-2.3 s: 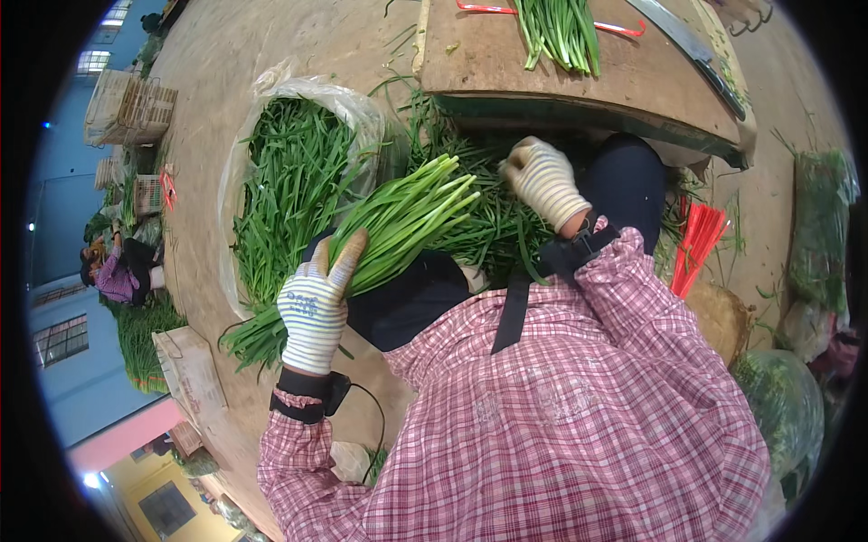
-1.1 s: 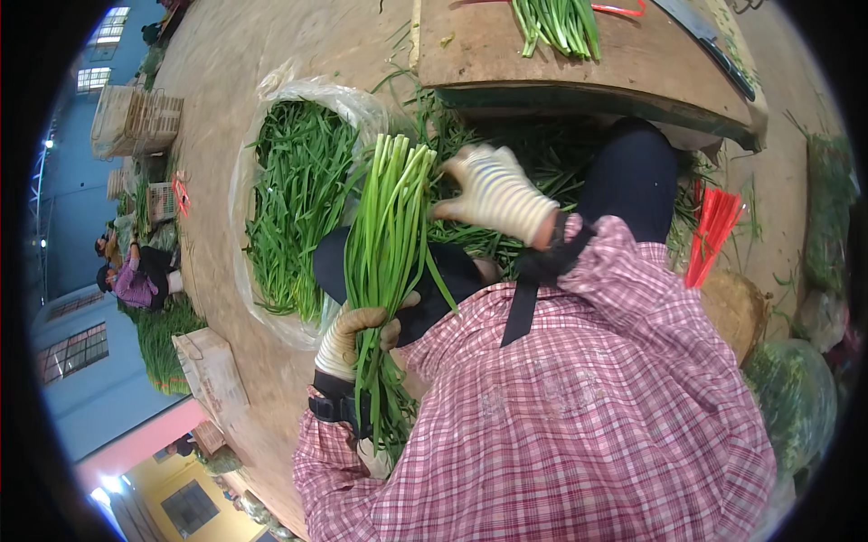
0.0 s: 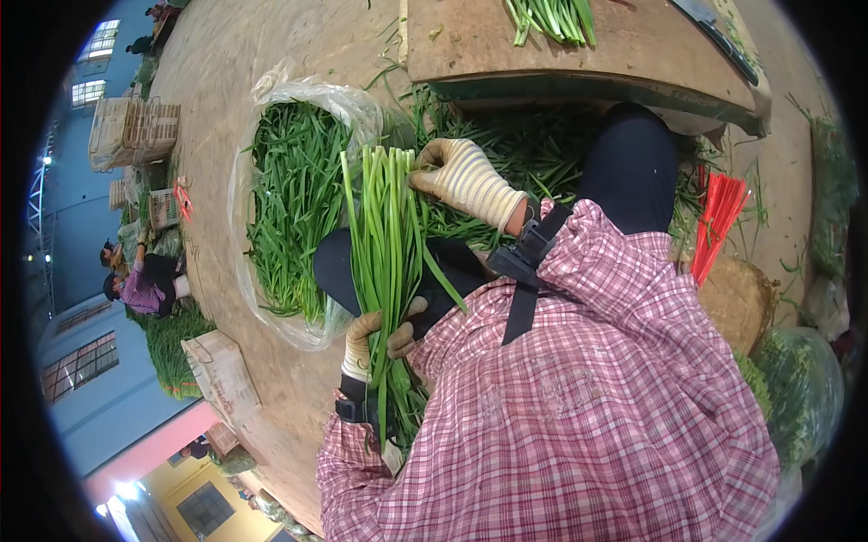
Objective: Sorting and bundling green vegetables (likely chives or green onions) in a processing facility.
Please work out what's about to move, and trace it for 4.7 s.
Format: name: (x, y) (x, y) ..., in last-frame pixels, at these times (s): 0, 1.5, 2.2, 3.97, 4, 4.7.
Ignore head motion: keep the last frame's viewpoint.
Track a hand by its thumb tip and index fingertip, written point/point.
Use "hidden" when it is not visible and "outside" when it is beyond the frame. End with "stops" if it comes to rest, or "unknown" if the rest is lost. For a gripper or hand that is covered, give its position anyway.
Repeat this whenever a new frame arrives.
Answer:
bunch of green chives: (385, 268) (395, 286) (388, 289) (389, 273) (387, 274) (384, 280)
left hand: (372, 315)/(407, 293) (405, 341)/(401, 311) (387, 351)/(384, 318) (406, 325)/(398, 305) (406, 326)/(399, 305) (399, 330)/(391, 310)
right hand: (410, 177)/(423, 167) (441, 222)/(445, 216) (497, 135)/(495, 134) (430, 210)/(426, 195) (431, 214)/(426, 200) (434, 177)/(433, 169)

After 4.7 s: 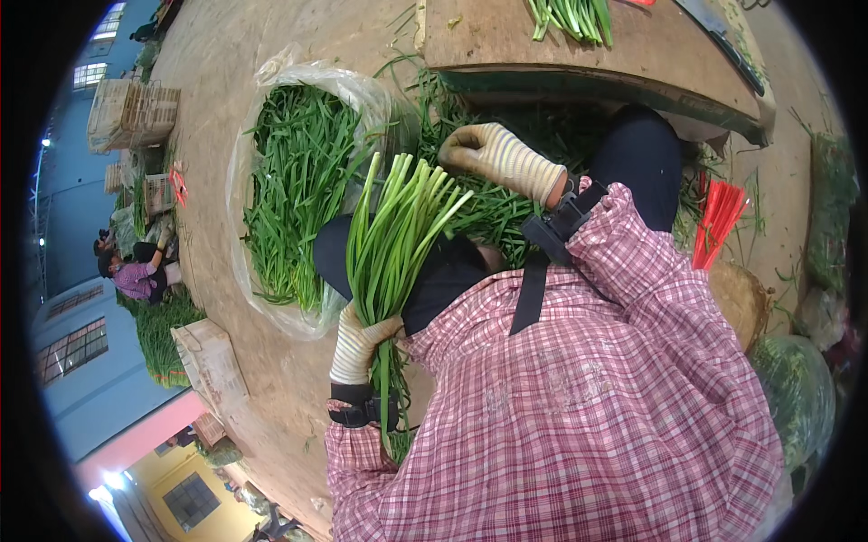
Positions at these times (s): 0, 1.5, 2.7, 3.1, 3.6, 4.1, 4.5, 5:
bunch of green chives: (387, 268) (379, 249) outside (259, 178) (428, 102) (392, 94) outside outside
left hand: (401, 320)/(393, 300) (405, 305)/(398, 287) (258, 134)/(264, 107) (224, 209)/(380, 87) (454, 105)/(468, 88) (441, 103)/(438, 85) (485, 64)/(478, 33) outside
right hand: (444, 166)/(443, 158) (420, 155)/(416, 123) unknown

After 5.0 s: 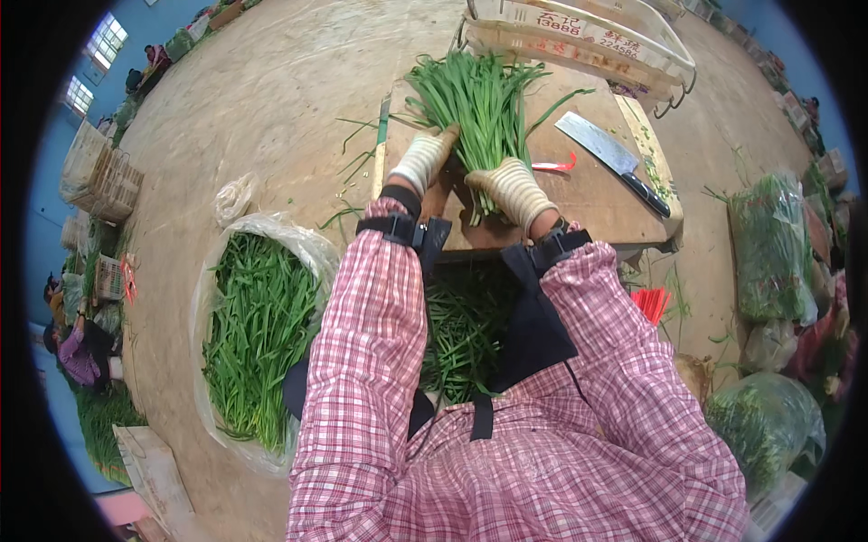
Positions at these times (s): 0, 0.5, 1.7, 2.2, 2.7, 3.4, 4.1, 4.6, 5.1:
bunch of green chives: (477, 125) (492, 139) (481, 126) stops
bunch of green chives: hidden hidden hidden hidden (281, 393) (261, 395) (262, 408) (260, 418) (240, 388)
left hand: (458, 118)/(447, 126) (507, 144)/(451, 108) (510, 147)/(491, 138) (242, 404)/(218, 404) (307, 456)/(306, 449) (287, 455)/(267, 472) (268, 415)/(243, 414) (239, 436)/(233, 420) (241, 425)/(234, 400)
right hand: (469, 179)/(479, 183) (514, 224)/(520, 219) (542, 183)/(539, 174) (270, 314)/(261, 311) (301, 427)/(268, 395) (270, 410)/(252, 395) (275, 419)/(249, 400) (278, 433)/(247, 407) (240, 405)/(229, 391)

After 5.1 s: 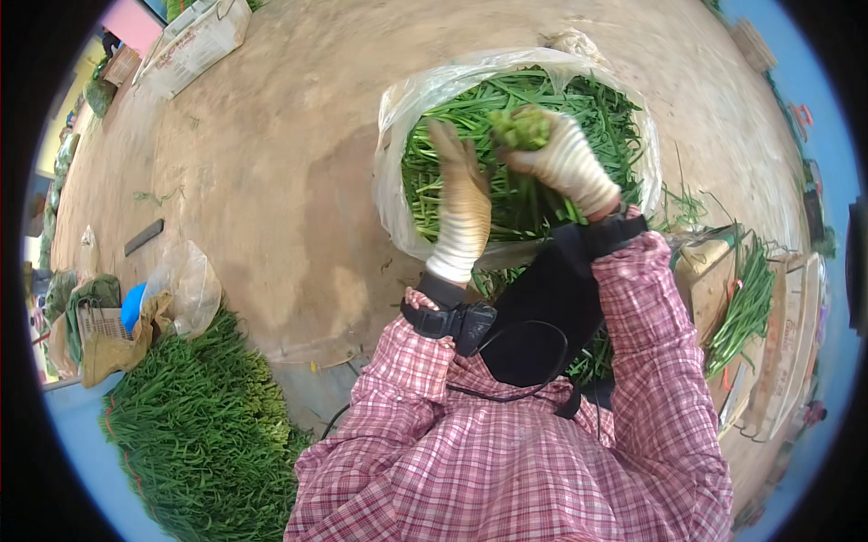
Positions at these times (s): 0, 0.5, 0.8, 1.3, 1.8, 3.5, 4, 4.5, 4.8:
bunch of green chives: (526, 152) (741, 127) (774, 139) (793, 281) (632, 320) (567, 323) (570, 313) (567, 311) (580, 306)
left hand: (457, 157)/(458, 127) (501, 214)/(492, 172) (505, 210)/(499, 156) (785, 322)/(815, 168) (600, 367)/(606, 326) (509, 299)/(587, 310) (522, 289)/(590, 301) (533, 285)/(593, 300) (549, 290)/(601, 304)
right hand: (500, 155)/(501, 130) (782, 36)/(771, 31) unknown

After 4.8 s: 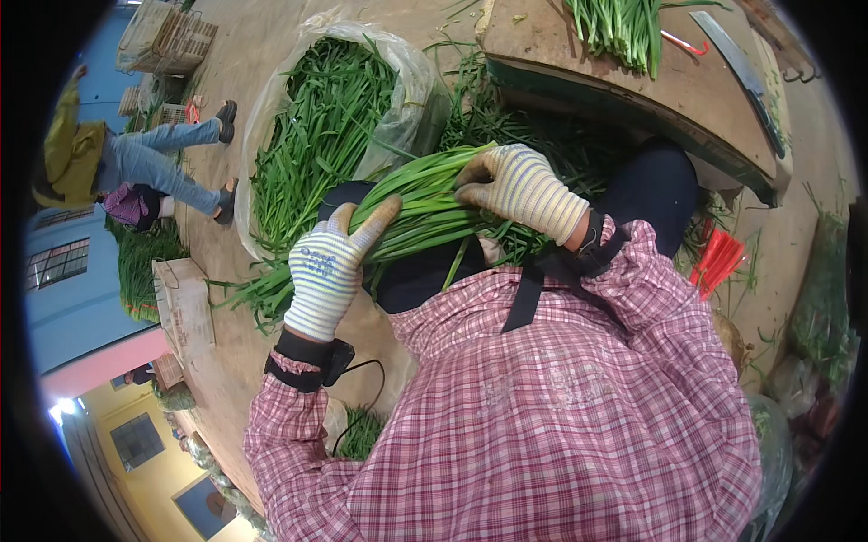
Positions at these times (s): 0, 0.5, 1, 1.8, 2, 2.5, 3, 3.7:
bunch of green chives: (387, 220) (388, 212) (390, 204) (401, 210) (405, 215) (372, 216) (387, 211) (407, 223)
left hand: (354, 242)/(392, 200) (353, 232)/(387, 192) (338, 244)/(371, 181) (365, 260)/(376, 192) (364, 264)/(378, 200) (338, 286)/(343, 225) (371, 272)/(375, 223) (408, 262)/(410, 225)
right hand: (464, 194)/(468, 185) (486, 160)/(479, 159) (558, 132)/(545, 127) (498, 178)/(486, 170) (502, 192)/(494, 177) (583, 147)/(583, 141) (569, 101)/(571, 103) (460, 159)/(461, 162)

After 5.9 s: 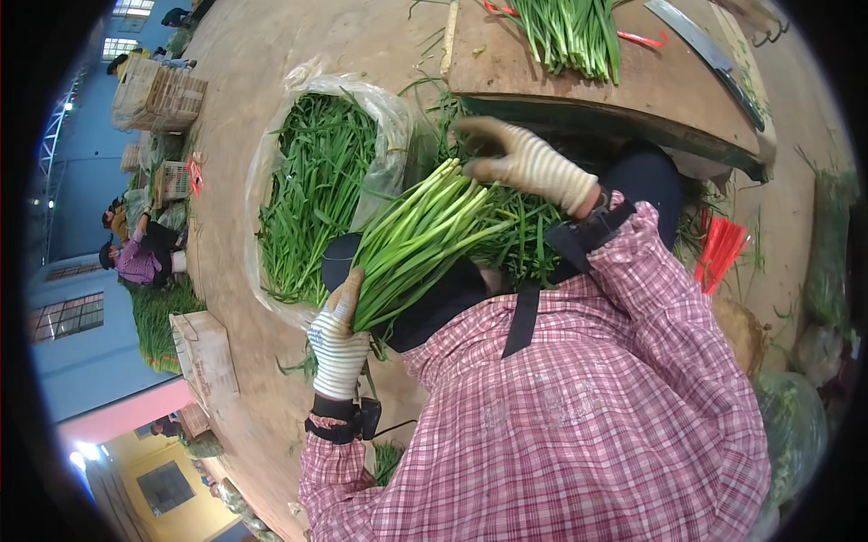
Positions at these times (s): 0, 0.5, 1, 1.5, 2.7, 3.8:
bunch of green chives: (393, 264) (412, 289) (412, 281) (401, 283) (395, 259) (412, 278)
left hand: (351, 325)/(356, 268) (360, 341)/(375, 287) (371, 321)/(368, 279) (378, 344)/(373, 299) (398, 330)/(390, 299) (405, 350)/(402, 311)
right hand: (469, 166)/(459, 136) (485, 186)/(480, 176) (481, 175)/(470, 168) (479, 204)/(476, 195) (453, 202)/(461, 168) (501, 139)/(486, 153)

